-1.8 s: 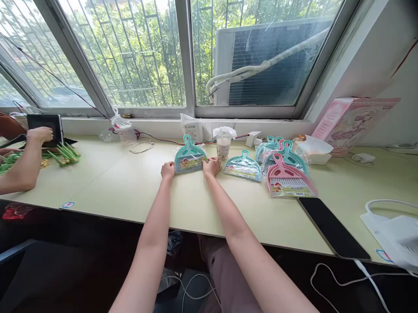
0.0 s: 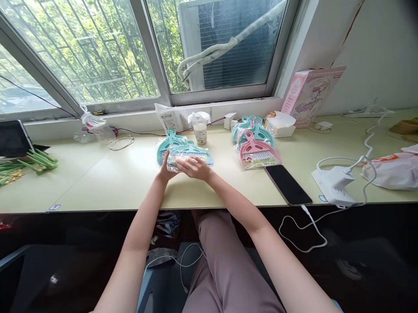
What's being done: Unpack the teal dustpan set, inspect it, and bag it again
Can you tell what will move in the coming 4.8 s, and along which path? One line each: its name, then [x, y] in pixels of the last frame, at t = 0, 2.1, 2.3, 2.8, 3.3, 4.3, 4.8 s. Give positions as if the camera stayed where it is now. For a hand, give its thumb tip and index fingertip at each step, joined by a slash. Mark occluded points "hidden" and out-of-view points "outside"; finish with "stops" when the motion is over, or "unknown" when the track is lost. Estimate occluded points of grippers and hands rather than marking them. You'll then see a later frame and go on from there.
teal dustpan: [189, 155] [185, 150] [183, 150] [173, 147] [180, 156] [171, 169] [173, 172]
small teal brush: [189, 153] [184, 149] [182, 149] [174, 147] [188, 150] [209, 167] [208, 166]
colorful paper label: [191, 160] [190, 155] [189, 155] [198, 175] stops
clear plastic bag: [191, 155] [129, 169] stops
left hand: [169, 148]/[186, 155] [167, 149]/[166, 144] [169, 150]/[167, 146] [166, 156]/[161, 146] [181, 161]/[180, 148] [167, 158]/[161, 165] [165, 159]/[160, 168]
right hand: [179, 168]/[177, 166] [196, 150]/[198, 148] [195, 151]/[196, 151] [189, 152]/[189, 147] [187, 153]/[187, 150] [206, 156]/[209, 155] [214, 155]/[215, 154]

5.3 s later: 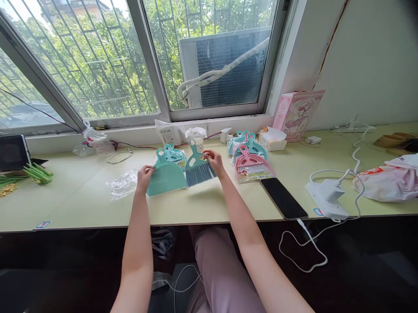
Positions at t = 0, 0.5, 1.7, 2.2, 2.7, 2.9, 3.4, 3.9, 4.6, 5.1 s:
teal dustpan: [165, 176] [184, 179] [173, 163] [171, 163] [177, 165] [180, 166] [180, 164] [180, 163] [184, 162] [180, 167]
small teal brush: [198, 168] [184, 177] [173, 163] [171, 164] [177, 166] [180, 166] [180, 163] [180, 163] [184, 162] [180, 166]
colorful paper label: [195, 188] hidden [190, 177] [195, 182] [187, 169] [186, 172] [184, 170] [186, 170] [189, 167] [188, 171]
clear plastic bag: [123, 184] [123, 184] [123, 184] [123, 184] [123, 184] [123, 184] [123, 184] [123, 184] [126, 185] [138, 155]
left hand: [158, 168]/[155, 170] [181, 172]/[182, 165] [168, 165]/[166, 164] [162, 164]/[161, 164] unknown
right hand: [203, 154]/[201, 154] [190, 163]/[190, 163] [198, 162]/[196, 164] [200, 180]/[199, 174] [188, 166]/[194, 157] [189, 168]/[192, 157] [197, 163]/[206, 155] [185, 168]/[189, 166] [190, 166]/[193, 164] [189, 167]/[191, 164]

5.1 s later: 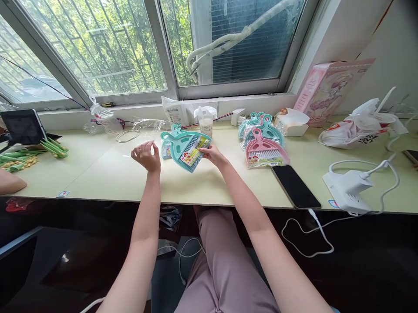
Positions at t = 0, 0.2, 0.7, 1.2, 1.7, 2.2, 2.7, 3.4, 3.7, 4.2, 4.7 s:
teal dustpan: [187, 148] [188, 148] [194, 141] [194, 149] [189, 149] [186, 147] [187, 143] [189, 138] [190, 138] stops
small teal brush: [187, 147] [188, 147] [194, 140] [193, 149] [189, 148] [186, 146] [187, 142] [189, 137] stops
colorful paper label: [195, 152] [196, 152] [200, 145] [200, 153] [196, 151] [193, 153] [195, 149] [196, 145] [196, 146] [196, 147] [195, 143]
clear plastic bag: [144, 132] [160, 131] [164, 124] [165, 143] [171, 137] [174, 127] [176, 119] [177, 118] [178, 118] [180, 123] [181, 123]
left hand: [154, 143]/[156, 142] [166, 145]/[168, 142] [156, 141]/[157, 139] [171, 155]/[166, 147] [168, 148]/[170, 139] [180, 148]/[179, 138] [170, 143]/[162, 133] [179, 146]/[183, 145] [180, 146]/[180, 139] [185, 149]/[178, 138] [184, 147]/[177, 137]

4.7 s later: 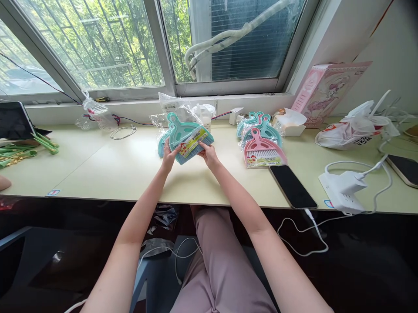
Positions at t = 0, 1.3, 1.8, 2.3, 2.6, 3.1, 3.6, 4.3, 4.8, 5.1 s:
clear plastic bag: [178, 120] [184, 116] [185, 114] [183, 123] [186, 125] [185, 126] stops
left hand: [181, 145]/[175, 135] [186, 139]/[187, 136] [190, 143]/[185, 138] [181, 140]/[179, 138] [182, 144]/[181, 139] [180, 144]/[178, 138] [180, 147]/[177, 140] stops
right hand: [198, 142]/[199, 141] [201, 139]/[203, 138] [208, 132]/[205, 136] [206, 134]/[205, 126] [204, 134]/[205, 128] [205, 131]/[204, 134] [204, 137]/[203, 140] [208, 137]/[207, 143] [207, 141]/[206, 145] [208, 136]/[208, 131]

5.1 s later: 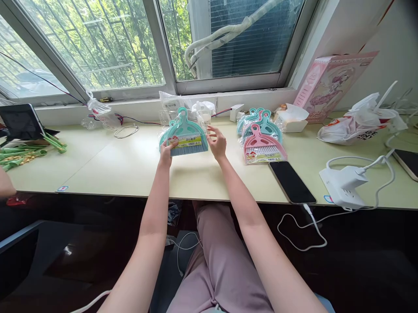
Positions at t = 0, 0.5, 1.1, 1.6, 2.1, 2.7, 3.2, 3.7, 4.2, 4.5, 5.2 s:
teal dustpan: [186, 136] [189, 136] [181, 131] [190, 133] [190, 133] [189, 133] [192, 133] [198, 129] stops
small teal brush: [186, 135] [189, 135] [181, 130] [190, 132] [190, 132] [189, 133] [192, 132] [198, 128] stops
colorful paper label: [186, 142] [189, 142] [183, 138] [192, 142] [191, 141] [190, 142] [192, 142] [197, 138] [195, 139] [195, 140] [198, 137]
clear plastic bag: [185, 126] [187, 127] [180, 124] [189, 126] [189, 127] [188, 127] [192, 127] [198, 123] stops
left hand: [178, 142]/[175, 138] [181, 142]/[177, 138] [177, 139]/[171, 137] [186, 141]/[178, 136] [186, 140]/[177, 135] [185, 140]/[177, 135] [186, 141]/[179, 137] [192, 142]/[189, 142] stops
right hand: [207, 134]/[207, 128] [206, 134]/[208, 137] [198, 135]/[200, 138] [199, 141]/[200, 144] [199, 142]/[200, 146] [199, 141]/[200, 145] [199, 145]/[197, 146] [203, 140]/[204, 141] [198, 145]/[196, 147] [197, 143]/[194, 147] [198, 141]/[198, 146]

